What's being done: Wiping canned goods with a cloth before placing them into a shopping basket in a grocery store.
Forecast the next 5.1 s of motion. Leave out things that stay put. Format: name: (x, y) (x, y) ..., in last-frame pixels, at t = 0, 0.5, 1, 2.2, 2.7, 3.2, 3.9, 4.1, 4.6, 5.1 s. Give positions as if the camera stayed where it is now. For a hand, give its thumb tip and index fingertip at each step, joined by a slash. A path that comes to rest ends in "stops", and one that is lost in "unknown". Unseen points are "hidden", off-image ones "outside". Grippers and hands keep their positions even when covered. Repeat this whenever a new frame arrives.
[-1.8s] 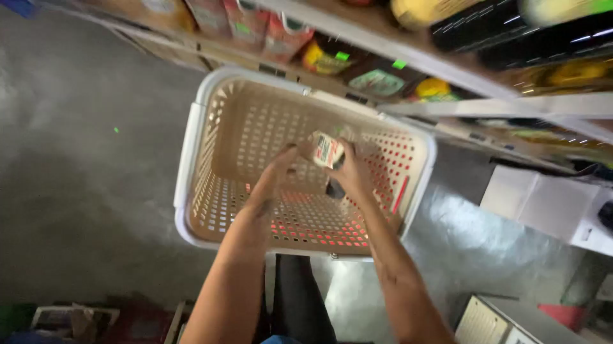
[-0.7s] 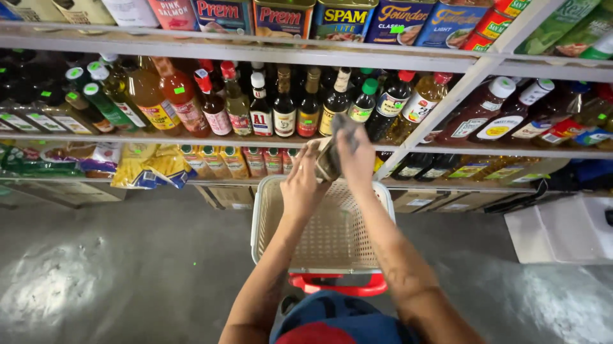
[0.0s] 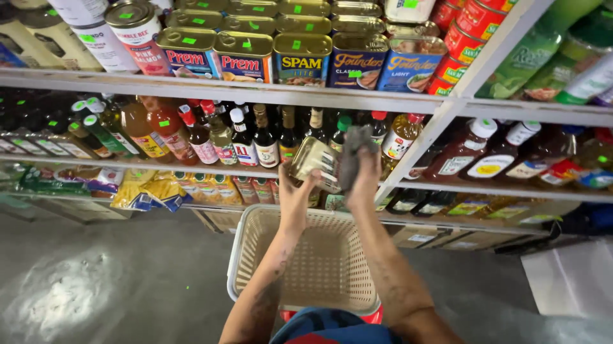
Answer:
white Founders corned beef can: (316, 162) (340, 171) (310, 149) (312, 162) (310, 156) (309, 154) (324, 177) (316, 167) (320, 162) (326, 156)
dark gray cloth: (354, 156) (364, 163) (323, 163) (325, 152) (336, 143) (339, 163) (327, 163) (333, 160) (335, 155) (345, 176)
left hand: (320, 169)/(297, 157) (345, 198)/(334, 146) (304, 142)/(322, 144) (314, 177)/(309, 148) (306, 147)/(296, 141) (292, 141)/(315, 149) (334, 195)/(317, 160) (325, 194)/(317, 160) (305, 146)/(303, 147) (328, 151)/(311, 142)
right hand: (357, 146)/(363, 141) (378, 142)/(357, 146) (316, 161)/(323, 138) (317, 151)/(324, 148) (329, 146)/(342, 132) (317, 176)/(329, 153) (326, 146)/(329, 145) (308, 160)/(318, 146) (313, 176)/(311, 157) (347, 167)/(347, 152)

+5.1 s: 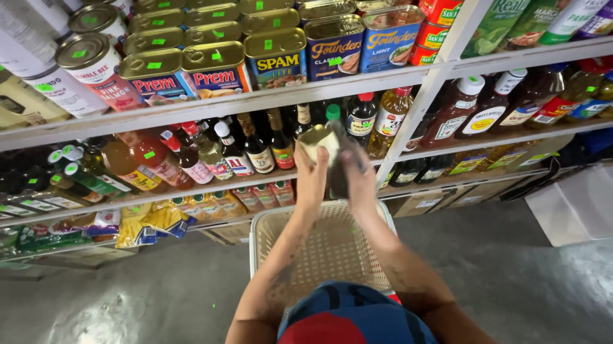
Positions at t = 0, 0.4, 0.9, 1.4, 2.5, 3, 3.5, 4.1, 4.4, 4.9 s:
white Founders corned beef can: (319, 146) (319, 169) (315, 162) (328, 169) outside outside outside outside outside outside
dark gray cloth: (343, 162) (339, 168) (339, 156) (346, 176) (438, 36) (405, 22) (400, 55) (398, 60) (398, 65) (402, 70)
left hand: (321, 140)/(301, 135) (301, 147)/(312, 144) (288, 146)/(301, 145) (341, 192)/(322, 143) outside outside outside outside outside (380, 1)/outside
right hand: (343, 153)/(340, 138) (336, 131)/(328, 113) (358, 139)/(351, 136) (323, 128)/(318, 117) outside outside (402, 15)/outside (402, 18)/(410, 0) (404, 19)/(413, 1) (404, 23)/(410, 0)

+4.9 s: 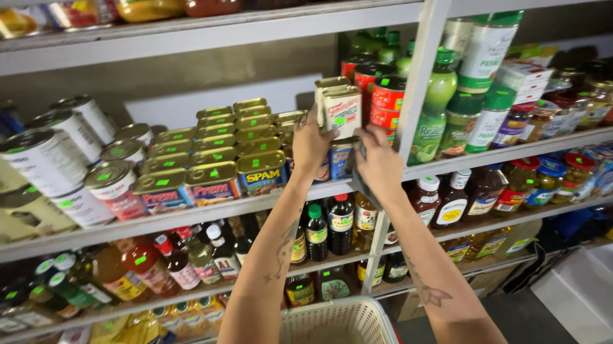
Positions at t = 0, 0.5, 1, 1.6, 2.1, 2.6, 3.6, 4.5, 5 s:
white Founders corned beef can: (342, 112) (330, 121) stops
dark gray cloth: (362, 180) (297, 200) (291, 198) outside outside stops
Spam can with gold lid: (262, 173) (265, 173) (272, 172) outside outside outside stops
Spam can with gold lid: (259, 147) (259, 147) (259, 147) hidden hidden hidden (259, 176) outside outside
left hand: (337, 135)/(318, 110) (246, 169)/(250, 162) (253, 182)/(244, 178) outside/(297, 336) outside outside (242, 175)/(253, 168) outside/(293, 332) outside
right hand: (355, 150)/(356, 135) (287, 178)/(282, 166) (285, 181)/(284, 172) outside/(318, 330) outside (324, 341)/(315, 327) (272, 178)/(266, 165) outside/(307, 329) outside

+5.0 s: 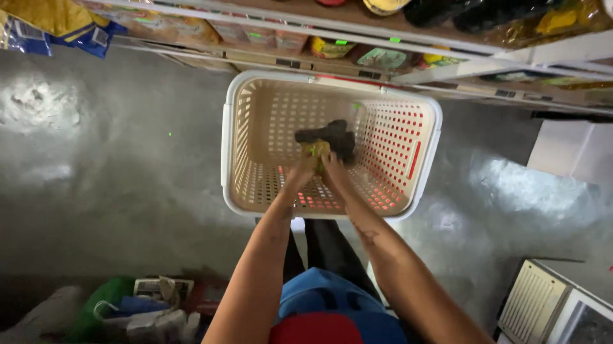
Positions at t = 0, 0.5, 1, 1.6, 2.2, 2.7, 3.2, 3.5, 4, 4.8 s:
Spam can with gold lid: (320, 155) (356, 172) stops
Spam can with gold lid: hidden hidden hidden hidden hidden (334, 167) (313, 161) (347, 172) hidden hidden
left hand: (316, 158)/(315, 150) (322, 137)/(326, 126) unknown
right hand: (332, 168)/(327, 157) (336, 128)/(326, 107) unknown

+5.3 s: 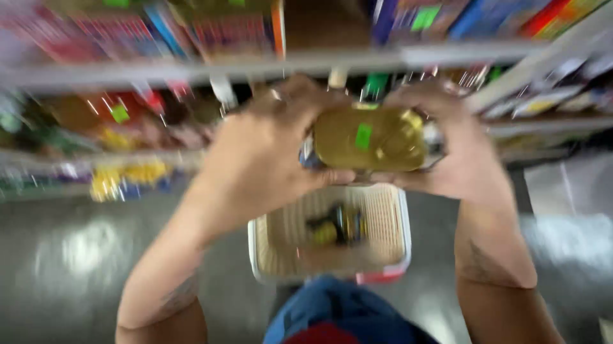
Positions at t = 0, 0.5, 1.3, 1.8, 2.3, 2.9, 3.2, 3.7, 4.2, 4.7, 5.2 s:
Spam can with gold lid: (369, 140) (326, 231) (333, 242) hidden hidden hidden hidden hidden hidden hidden hidden
Spam can with gold lid: outside outside outside outside outside (365, 94) (321, 208) (325, 223) hidden hidden hidden
left hand: (345, 167)/(335, 98) (322, 242)/(315, 219) (328, 170)/(317, 160) outside outside (321, 131)/(330, 24) (305, 220)/(314, 194) (317, 241)/(319, 215) (325, 99)/(315, 55) outside outside
right hand: (376, 173)/(388, 100) (334, 243)/(330, 219) (340, 152)/(318, 129) outside outside (373, 130)/(381, 51) (334, 225)/(326, 196) (340, 236)/(329, 219) (340, 77)/(334, 58) outside outside

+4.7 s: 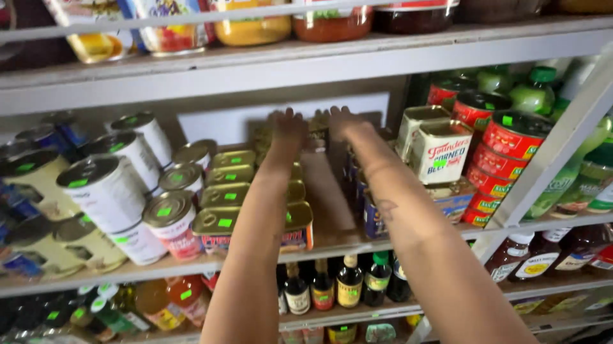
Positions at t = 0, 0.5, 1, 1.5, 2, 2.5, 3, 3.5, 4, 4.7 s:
dark gray cloth: outside outside outside outside outside outside outside outside outside (307, 180)
Spam can with gold lid: (317, 132) (317, 137) (315, 108) (352, 324) outside hidden hidden hidden hidden hidden
left hand: (303, 138)/(301, 132) (311, 135)/(310, 118) (312, 110)/(304, 100) outside/(328, 282) outside outside outside outside outside/(332, 343) (331, 215)/(332, 221)
right hand: (332, 141)/(327, 116) (331, 144)/(321, 118) (334, 109)/(334, 106) outside/(361, 300) outside outside outside outside outside/(353, 333) (320, 195)/(327, 191)

